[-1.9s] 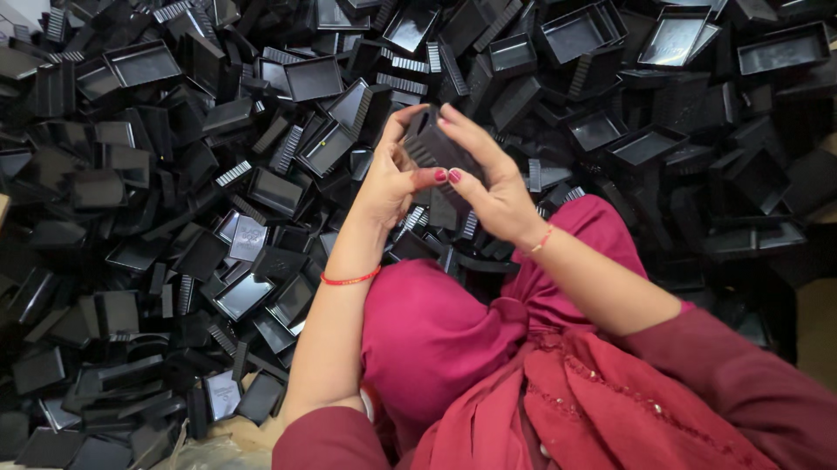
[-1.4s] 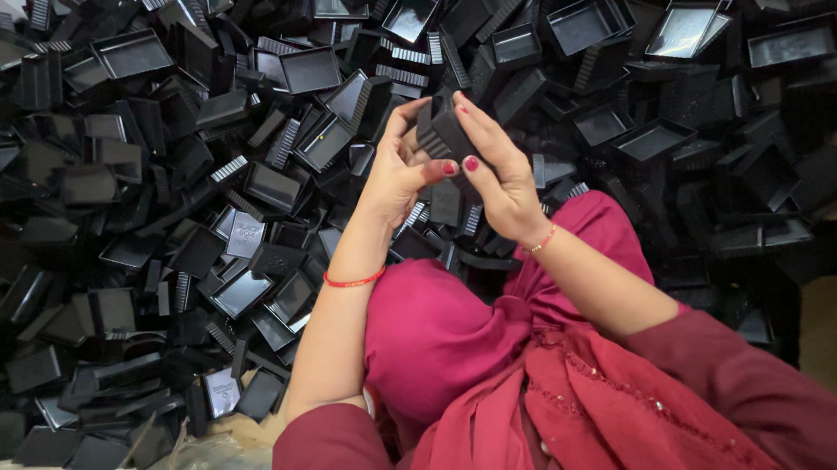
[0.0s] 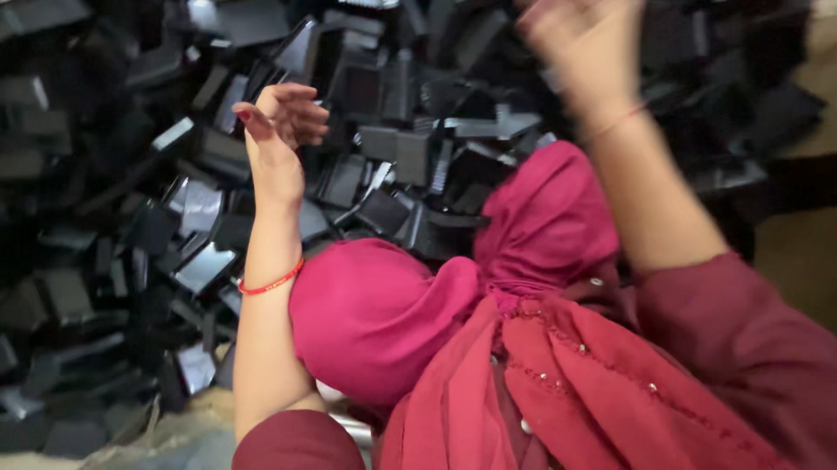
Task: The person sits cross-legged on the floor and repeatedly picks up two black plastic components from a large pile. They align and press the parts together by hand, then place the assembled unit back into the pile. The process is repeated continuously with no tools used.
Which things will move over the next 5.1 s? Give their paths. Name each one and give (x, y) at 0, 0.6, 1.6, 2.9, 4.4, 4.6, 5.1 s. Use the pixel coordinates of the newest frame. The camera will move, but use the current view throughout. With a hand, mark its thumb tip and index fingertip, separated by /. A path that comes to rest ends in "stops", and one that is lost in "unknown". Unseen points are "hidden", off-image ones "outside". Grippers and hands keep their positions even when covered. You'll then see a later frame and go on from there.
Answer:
left hand: (238, 115)/(309, 100) (340, 255)/(322, 236) (323, 159)/(294, 133) (361, 290)/(325, 298) (360, 235)/(394, 235) (359, 229)/(393, 230) (345, 205)/(380, 207)
right hand: (491, 60)/(490, 41) (376, 237)/(347, 221) (421, 69)/(407, 23) (483, 253)/(479, 246) (463, 240)/(441, 225) (464, 235)/(441, 221) (462, 252)/(452, 210)

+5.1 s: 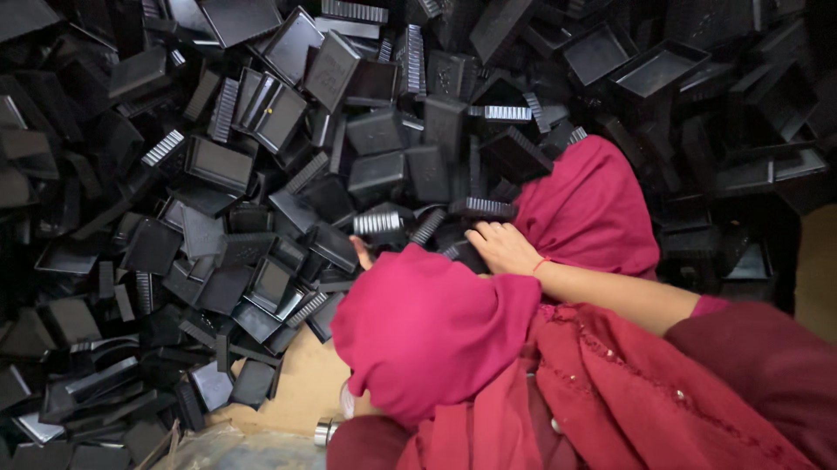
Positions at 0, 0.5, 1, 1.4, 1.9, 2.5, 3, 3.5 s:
black ribbed plastic tray: hidden hidden hidden hidden hidden (415, 94) (329, 142) (408, 142)
black plastic cover: hidden hidden hidden (529, 82) (581, 173) (554, 146) (537, 143) (445, 130)
left hand: (353, 232)/(390, 228) (345, 141)/(391, 137) (275, 48)/(287, 13) (385, 209)/(363, 183) (460, 154)/(449, 125) (406, 80)/(401, 78) (289, 121)/(289, 89) (365, 94)/(398, 72)
right hand: (478, 277)/(468, 233) (466, 158)/(455, 142) (589, 24)/(606, 3) (525, 107)/(526, 90) (590, 166)/(598, 127) (534, 149)/(535, 126) (549, 149)/(546, 129) (456, 169)/(467, 98)

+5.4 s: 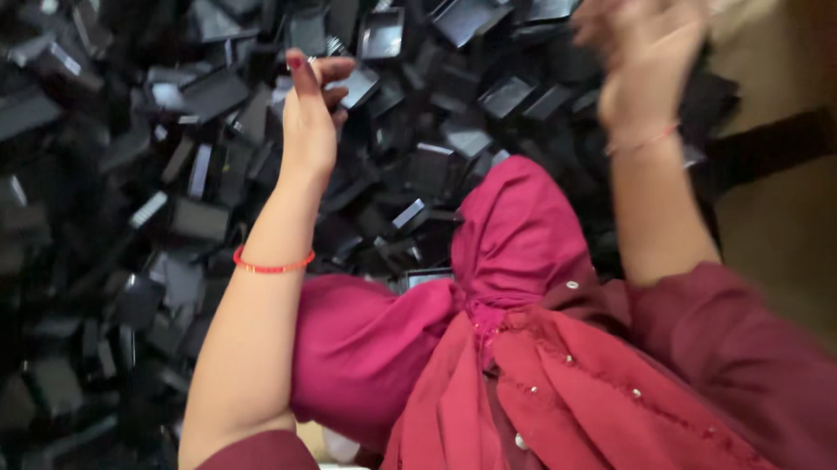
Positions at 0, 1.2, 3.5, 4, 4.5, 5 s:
black ribbed plastic tray: hidden (286, 138) (302, 148) (302, 148) (290, 141) (295, 142)
left hand: (292, 63)/(350, 68) (293, 110)/(259, 105) (291, 124)/(281, 137) (283, 125)/(274, 134) (282, 119)/(258, 117) (286, 118)/(274, 121)
right hand: outside (344, 178)/(334, 142) (413, 234)/(420, 225) (422, 286)/(411, 278) (415, 280)/(395, 278) (404, 262)/(389, 258)

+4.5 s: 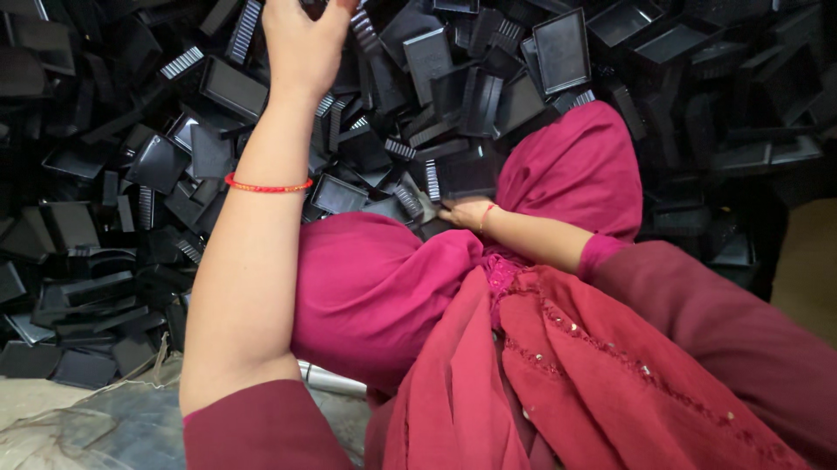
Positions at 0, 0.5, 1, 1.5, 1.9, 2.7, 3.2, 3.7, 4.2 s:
black ribbed plastic tray: (356, 21) (362, 23) (375, 22) (385, 27) (386, 33) (424, 28) (433, 7) outside (427, 3)
black plastic cover: hidden hidden hidden hidden (462, 140) (447, 20) outside outside (455, 8)
left hand: outside outside outside outside outside (433, 23)/outside (456, 30)/outside (469, 22)/outside (453, 32)/outside
right hand: (442, 217)/(421, 209) (439, 195)/(424, 187) (454, 73)/(436, 52) (484, 43)/(484, 37) (439, 180)/(435, 172) (462, 49)/outside (478, 53)/outside (529, 17)/outside (465, 72)/outside

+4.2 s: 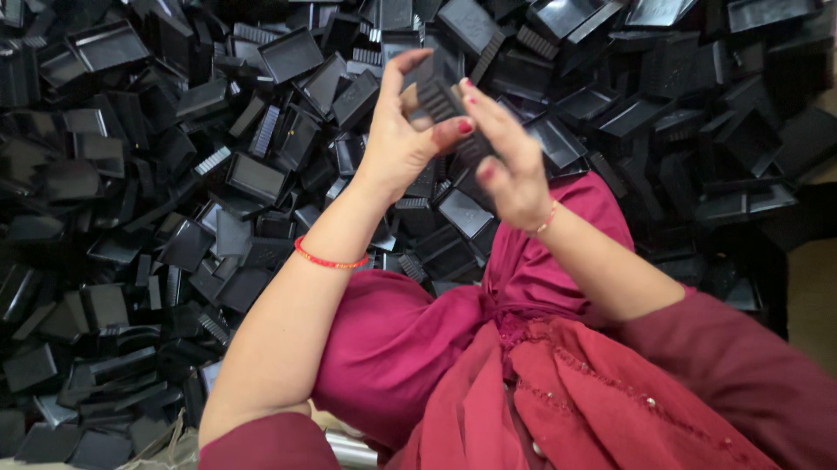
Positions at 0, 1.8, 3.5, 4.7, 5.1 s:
black ribbed plastic tray: hidden hidden (363, 152) (414, 138) (418, 133)
black plastic cover: hidden hidden (360, 20) (437, 131) (436, 133)
left hand: (464, 128)/(429, 56) (384, 97)/(369, 77) (344, 141)/(321, 139) (432, 154)/(405, 94) (429, 142)/(396, 88)

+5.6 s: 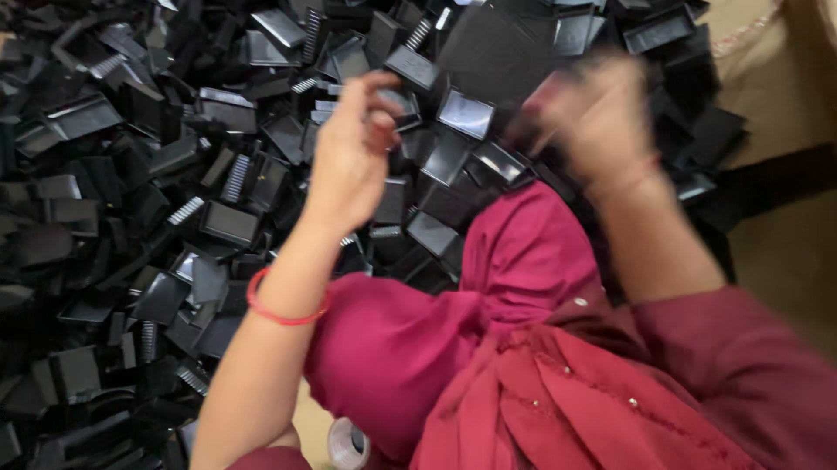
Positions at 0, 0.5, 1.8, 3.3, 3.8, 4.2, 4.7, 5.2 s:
black ribbed plastic tray: hidden hidden (222, 147) (302, 136) (294, 128) (306, 132) (363, 108) (401, 127)
black plastic cover: hidden hidden hidden hidden hidden hidden (396, 95) (422, 113)
left hand: (394, 124)/(387, 94) (304, 96)/(332, 92) (231, 146)/(163, 131) (279, 121)/(253, 115) (317, 132)/(260, 113) (315, 127)/(264, 111) (386, 143)/(346, 86) (405, 163)/(395, 89)
right hand: (534, 104)/(531, 72) (521, 109)/(520, 111) (326, 266)/(308, 258) (436, 114)/(438, 86) (324, 260)/(318, 253) (345, 193)/(331, 184) (424, 113)/(425, 72) (432, 159)/(426, 108)

